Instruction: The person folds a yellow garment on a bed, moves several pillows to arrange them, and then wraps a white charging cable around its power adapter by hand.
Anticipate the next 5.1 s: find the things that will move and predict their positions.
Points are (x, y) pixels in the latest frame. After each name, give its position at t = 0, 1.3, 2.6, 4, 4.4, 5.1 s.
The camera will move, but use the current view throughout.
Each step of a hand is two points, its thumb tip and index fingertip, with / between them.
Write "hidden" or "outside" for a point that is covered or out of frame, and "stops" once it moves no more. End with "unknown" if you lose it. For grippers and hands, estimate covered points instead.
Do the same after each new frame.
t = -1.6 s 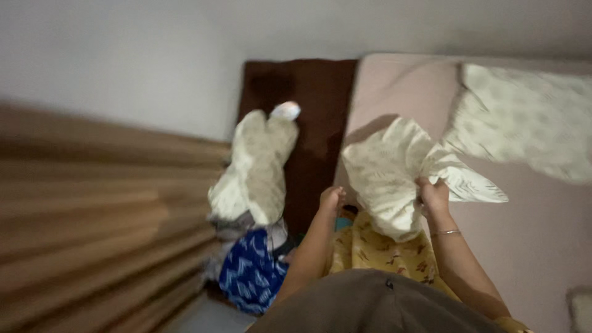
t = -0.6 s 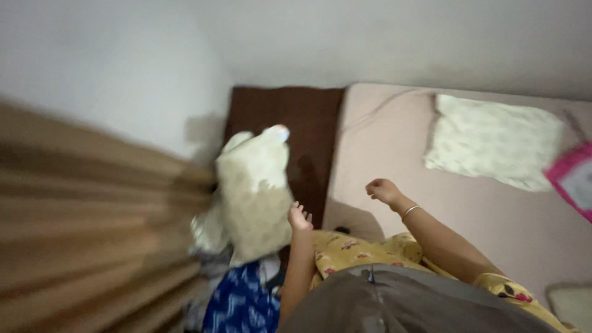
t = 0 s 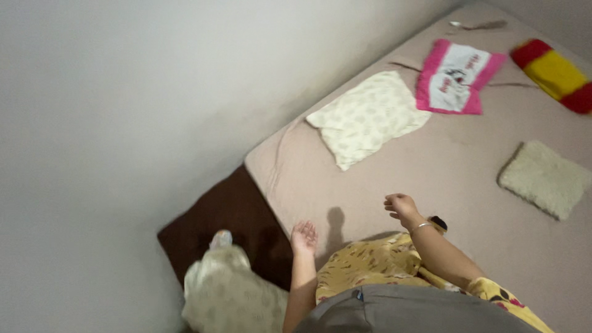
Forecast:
cream leaf-print pillow: (368, 117) (368, 117) (368, 117) (365, 115) (369, 101) (346, 160)
left hand: (300, 220)/(304, 219) (399, 121)/(406, 120) (395, 94)/(396, 100) (386, 163)/(386, 159) (386, 140)/(390, 140) (361, 213)/(350, 209)
right hand: (388, 196)/(385, 198) (528, 136)/(524, 136) (481, 37)/(479, 38) (386, 111)/(389, 108) (385, 91)/(381, 91) (351, 162)/(338, 162)

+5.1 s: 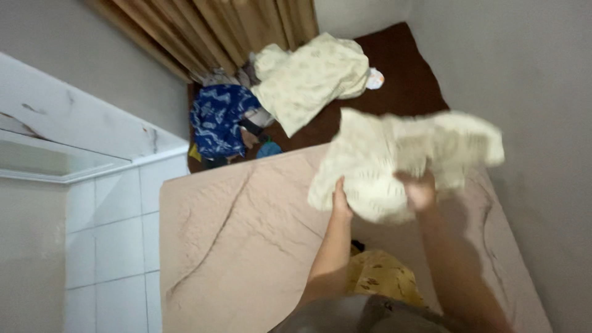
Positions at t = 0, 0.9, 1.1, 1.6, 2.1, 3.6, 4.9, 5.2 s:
cream leaf-print pillow: (398, 162) (318, 78) stops
pink and white Hello Kitty pillow: outside outside outside outside (452, 176) (382, 276) (299, 194) (298, 181)
red and yellow plush bolster: outside outside outside outside outside outside (440, 215) (447, 231)
left hand: (342, 177)/(352, 174) (362, 181)/(367, 184) (358, 176)/(364, 180) (374, 211)/(378, 217) (443, 216)/(439, 210) (389, 292)/(377, 285) (276, 195)/(279, 193) (288, 182)/(284, 183)
right hand: (396, 172)/(402, 163) (464, 275)/(469, 276) (473, 253)/(478, 252) (455, 294)/(459, 291) (511, 315)/(541, 319) outside (427, 232)/(432, 230) (434, 241)/(450, 233)

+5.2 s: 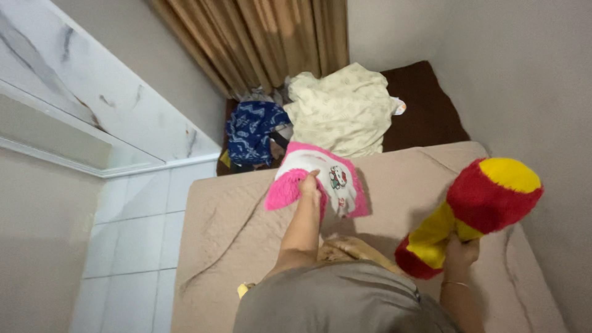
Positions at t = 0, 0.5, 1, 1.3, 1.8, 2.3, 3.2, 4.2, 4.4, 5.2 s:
pink and white Hello Kitty pillow: (322, 183) (328, 174) (316, 153) (331, 108) stops
red and yellow plush bolster: (467, 217) (459, 209) (390, 158) (379, 147) (342, 138) (316, 145) (349, 119) (359, 144) stops
left hand: (318, 168)/(313, 172) (315, 155)/(313, 159) (306, 119)/(303, 120) (300, 72)/(295, 68) (321, 97)/(318, 83) (296, 121)/(292, 116) (315, 105)/(308, 103) (363, 178)/(369, 182) (370, 222)/(375, 229) outside
right hand: (454, 226)/(470, 220) (442, 213)/(452, 213) (380, 162)/(389, 157) (364, 149)/(373, 148) (337, 145)/(340, 141) (341, 133)/(345, 136) (342, 171)/(345, 172) (348, 243)/(371, 255) (336, 291)/(352, 314) outside

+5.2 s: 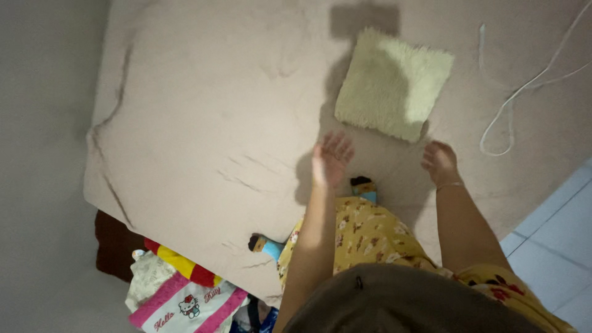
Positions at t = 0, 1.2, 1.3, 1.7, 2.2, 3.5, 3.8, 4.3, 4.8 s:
fluffy cream square cushion: (393, 85) (381, 150) (370, 157) (320, 236) outside outside hidden hidden hidden
left hand: (321, 141)/(331, 132) (340, 179)/(350, 177) (337, 184)/(346, 189) (297, 252)/(301, 240) outside (303, 283)/(314, 274) (420, 271)/(428, 261) outside outside
right hand: (431, 145)/(433, 144) (409, 170)/(413, 154) (402, 183)/(401, 152) (343, 207)/(353, 199) (287, 275)/(289, 269) (417, 286)/(419, 277) outside/(579, 324) outside outside

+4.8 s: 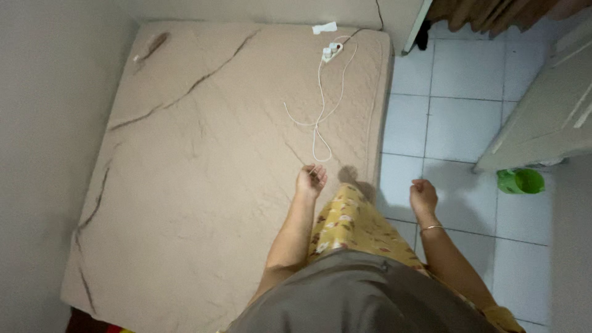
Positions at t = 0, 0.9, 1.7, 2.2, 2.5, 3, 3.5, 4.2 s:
white charger with cable: (333, 48) (333, 48) (333, 48) (333, 48) (333, 48) (336, 46) (340, 41) (365, 6)
left hand: (312, 164)/(315, 162) (344, 112)/(348, 113) (337, 80)/(340, 77) (346, 75)/(347, 73) (363, 65)/(363, 65) (374, 86)/(376, 83) (373, 81)/(373, 79) (369, 3)/outside
right hand: (414, 186)/(414, 181) (425, 79)/(423, 79) (408, 32)/(405, 33) (375, 23)/(370, 23) (355, 27)/(351, 27) (339, 51)/(335, 45) (339, 47)/(338, 41) (367, 21)/(356, 23)

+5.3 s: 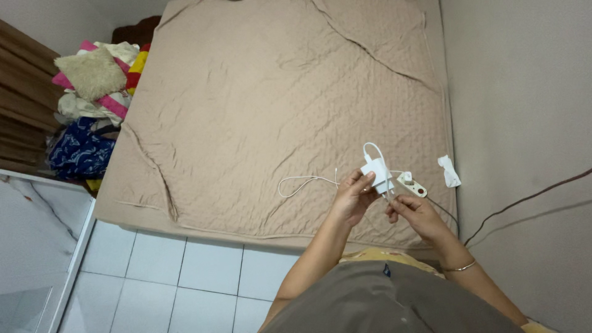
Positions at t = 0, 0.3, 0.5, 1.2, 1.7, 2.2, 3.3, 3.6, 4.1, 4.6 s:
white charger with cable: (377, 175) (378, 177) (367, 175) (376, 182) (380, 183) (383, 198) (366, 172) (360, 178) (309, 210) (288, 188)
left hand: (371, 173)/(374, 168) (374, 179)/(373, 169) (374, 180)/(359, 167) (371, 180)/(373, 177) (374, 180)/(377, 175) (376, 191)/(392, 186) (362, 178)/(357, 165) (346, 181)/(352, 173) (304, 208)/(307, 197) (291, 192)/(282, 183)
right hand: (393, 203)/(387, 212) (400, 200)/(401, 211) (409, 193)/(399, 199) (406, 205)/(399, 207) (407, 209)/(401, 213) (399, 207)/(400, 206) (383, 184)/(385, 189) (373, 191)/(368, 195) (318, 197)/(318, 193) (309, 201)/(309, 199)

